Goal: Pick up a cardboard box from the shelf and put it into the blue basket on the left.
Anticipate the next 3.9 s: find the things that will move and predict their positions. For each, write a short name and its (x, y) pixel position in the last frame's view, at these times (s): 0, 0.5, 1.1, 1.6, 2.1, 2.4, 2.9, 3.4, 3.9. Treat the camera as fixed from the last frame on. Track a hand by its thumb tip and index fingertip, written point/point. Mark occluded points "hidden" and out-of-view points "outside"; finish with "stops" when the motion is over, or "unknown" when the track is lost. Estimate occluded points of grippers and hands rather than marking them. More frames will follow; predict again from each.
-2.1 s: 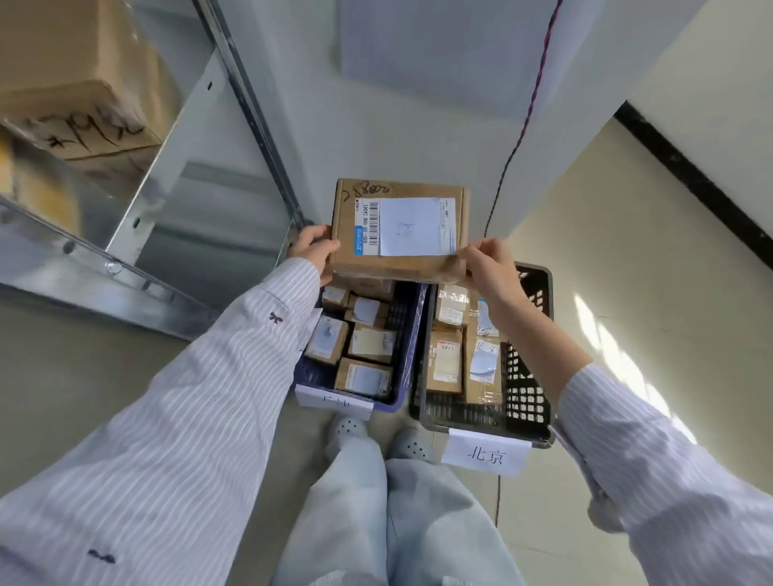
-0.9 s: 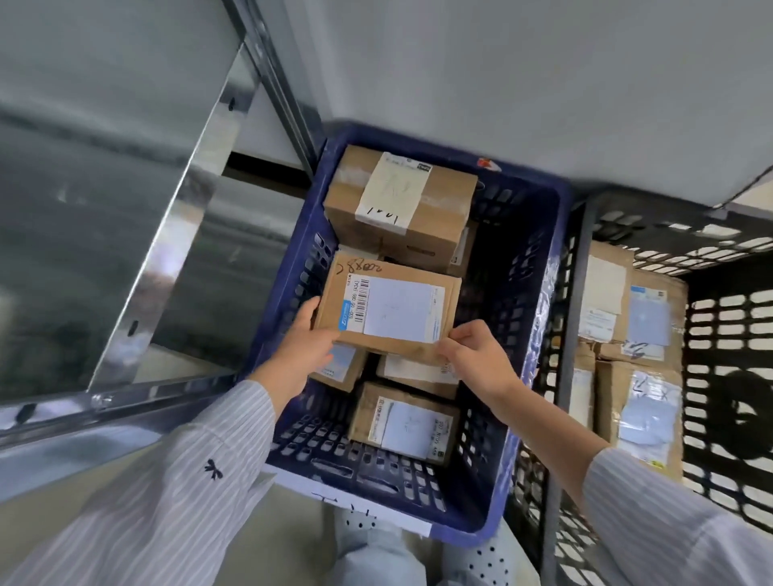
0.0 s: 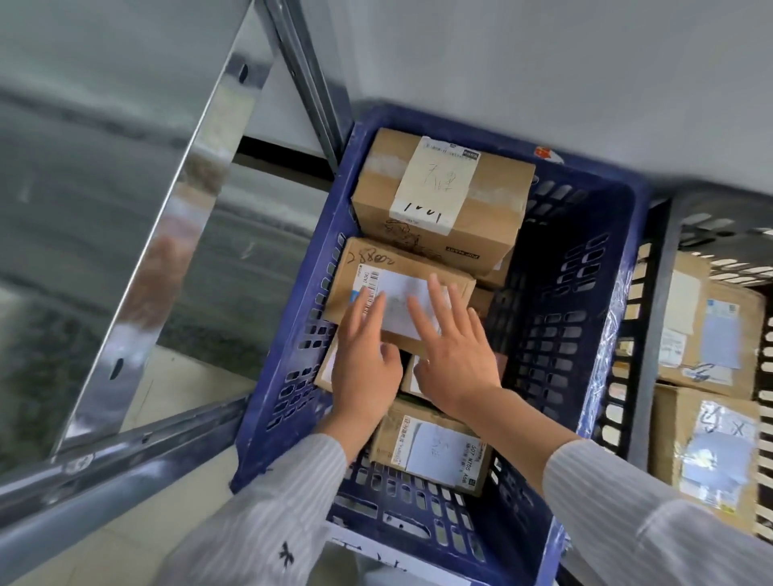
cardboard box with pale blue note and blue-marked barcode label: (399, 297) (414, 284) (408, 288) (406, 289) stops
left hand: (385, 334)/(381, 282) (404, 306)/(413, 259) (377, 305)/(405, 266) (377, 326)/(415, 269) (449, 255)/(451, 193) (484, 266)/(482, 151) unknown
right hand: (421, 349)/(411, 283) (433, 307)/(427, 263) (422, 330)/(410, 279) (418, 318)/(425, 277) (520, 273)/(558, 199) (603, 282)/(681, 138) unknown

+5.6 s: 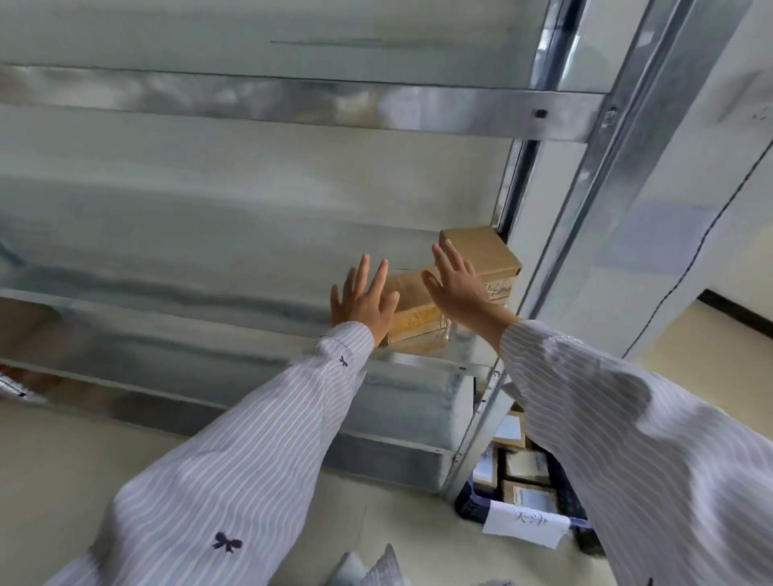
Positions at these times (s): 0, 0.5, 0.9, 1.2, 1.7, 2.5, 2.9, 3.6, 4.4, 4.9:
small cardboard box with yellow tape, cream note and barcode: (411, 306) (401, 315) (400, 292) (397, 314) (404, 308) (391, 275) (379, 294) (399, 370) (629, 541) (664, 523)
left hand: (391, 290)/(382, 259) (356, 271)/(363, 298) (342, 261)/(361, 284) (344, 284)/(354, 304) (348, 290)/(371, 312) (349, 287)/(342, 259) (340, 314)/(325, 276) (358, 386)/(347, 343) outside/(596, 524) (690, 564)/(645, 505)
right hand: (422, 272)/(433, 243) (426, 273)/(435, 293) (435, 268)/(426, 287) (431, 288)/(422, 305) (444, 290)/(433, 311) (412, 295)/(430, 263) (398, 314)/(419, 283) (424, 397)/(440, 359) outside/(731, 568) (765, 577)/(765, 544)

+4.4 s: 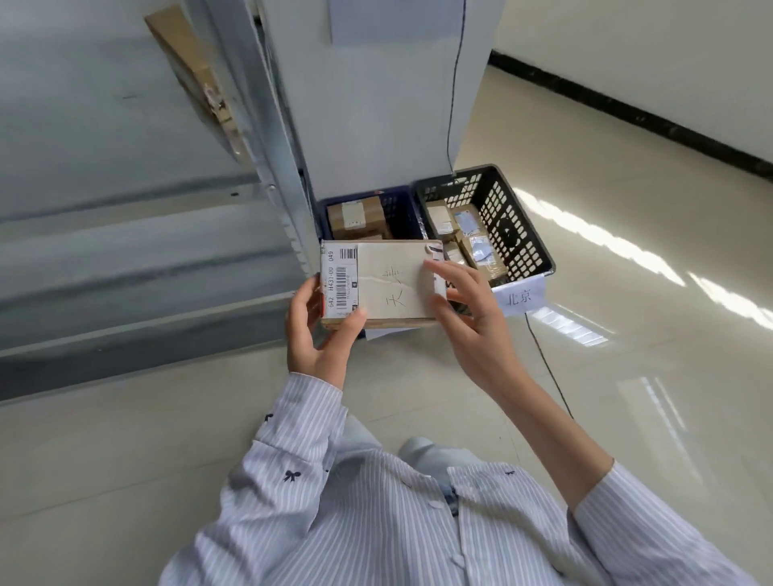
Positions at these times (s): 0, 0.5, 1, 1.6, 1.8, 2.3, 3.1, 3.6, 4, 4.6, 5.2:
small cardboard box with yellow tape, cream note and barcode: (383, 283) (430, 254) (424, 160) (431, 183) (426, 199) (411, 206) (399, 218) stops
left hand: (364, 313)/(327, 276) (416, 277)/(385, 248) (406, 173)/(379, 150) (411, 186)/(400, 174) (409, 198)/(401, 186) (401, 201)/(397, 192) (388, 209)/(385, 201) (395, 224)/(388, 215) (393, 226)/(386, 217) (391, 231)/(386, 218) (388, 230)/(385, 220)
right hand: (432, 296)/(423, 262) (472, 263)/(467, 238) (460, 154)/(476, 113) (453, 180)/(459, 171) (446, 201)/(451, 195) (427, 212)/(428, 210) (401, 226)/(406, 228) (399, 229)/(403, 231) (402, 235)/(403, 232) (397, 238)/(391, 221) (398, 233)/(387, 219)

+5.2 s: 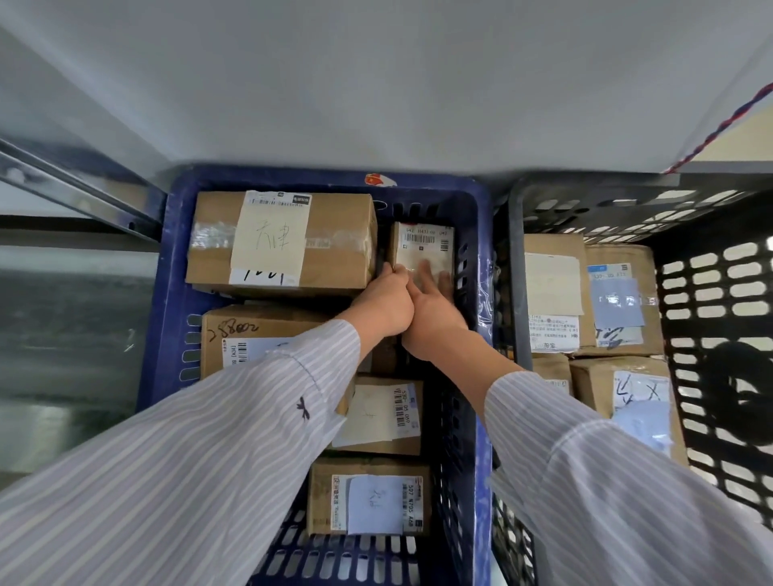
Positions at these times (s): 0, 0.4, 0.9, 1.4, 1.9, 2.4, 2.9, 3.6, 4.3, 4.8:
left hand: (385, 302)/(394, 258) (388, 345)/(379, 274) (380, 323)/(341, 213) unknown
right hand: (414, 317)/(399, 261) (429, 349)/(432, 270) (431, 354)/(470, 236) unknown

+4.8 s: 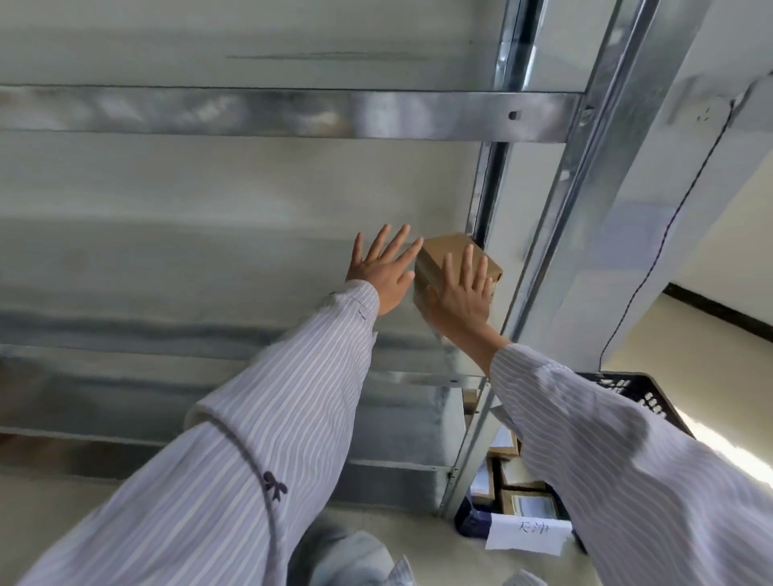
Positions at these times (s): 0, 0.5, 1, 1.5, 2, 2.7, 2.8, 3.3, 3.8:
taped cardboard box with cream note and black handwriting on its side: (457, 266) (457, 266) (453, 274) (393, 295) (396, 294) (388, 320) (385, 323) (362, 334) (324, 350)
left hand: (409, 264)/(417, 232) (423, 242)/(426, 225) (427, 227)/(423, 240) (352, 244)/(358, 279) (343, 265)/(345, 285) (329, 288)/(349, 318) (326, 297)/(345, 333) (300, 311)/(325, 328) (261, 376)/(259, 339)
right hand: (426, 283)/(449, 251) (468, 261)/(498, 260) (486, 271)/(483, 278) (439, 264)/(439, 287) (450, 270)/(440, 288) (451, 291)/(422, 314) (450, 299)/(423, 327) (410, 321)/(388, 340) (353, 390)/(363, 356)

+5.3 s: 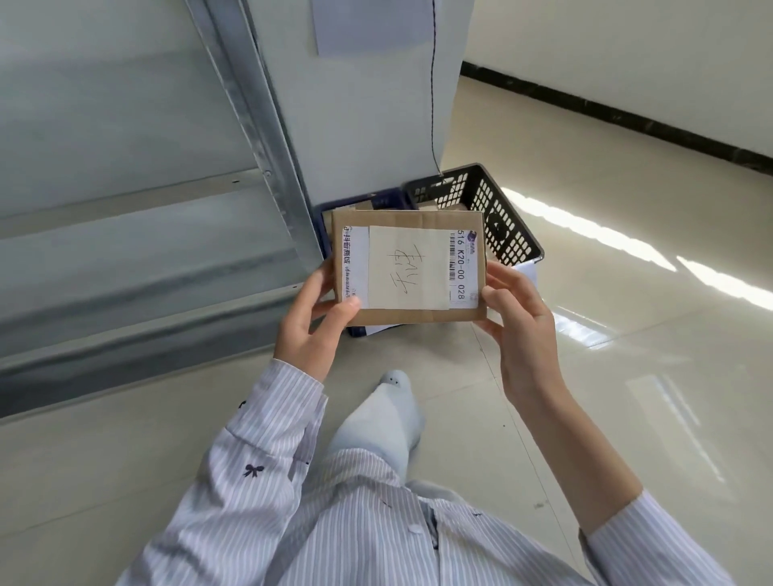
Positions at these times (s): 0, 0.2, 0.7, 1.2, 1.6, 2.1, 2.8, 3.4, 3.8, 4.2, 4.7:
taped cardboard box with cream note and black handwriting on its side: (408, 266) (432, 221) (455, 150) (449, 134) (439, 127) (419, 195) (401, 233) (389, 242) (390, 246) (395, 251) (392, 245)
left hand: (358, 298)/(347, 254) (395, 244)/(380, 207) (420, 173)/(402, 154) (423, 156)/(405, 140) (418, 153)/(408, 143) (398, 200)/(389, 202) (386, 237)/(382, 236) (395, 257)/(394, 258) (398, 264)/(397, 264) (408, 260)/(408, 263) (401, 258)/(401, 256)
right hand: (483, 292)/(474, 264) (498, 243)/(493, 219) (508, 160)/(502, 138) (493, 133)/(483, 125) (477, 115)/(465, 111) (442, 190)/(440, 190) (417, 230)/(413, 228) (397, 230)/(390, 227) (395, 236)/(386, 232) (401, 241)/(391, 240) (399, 249)/(391, 239)

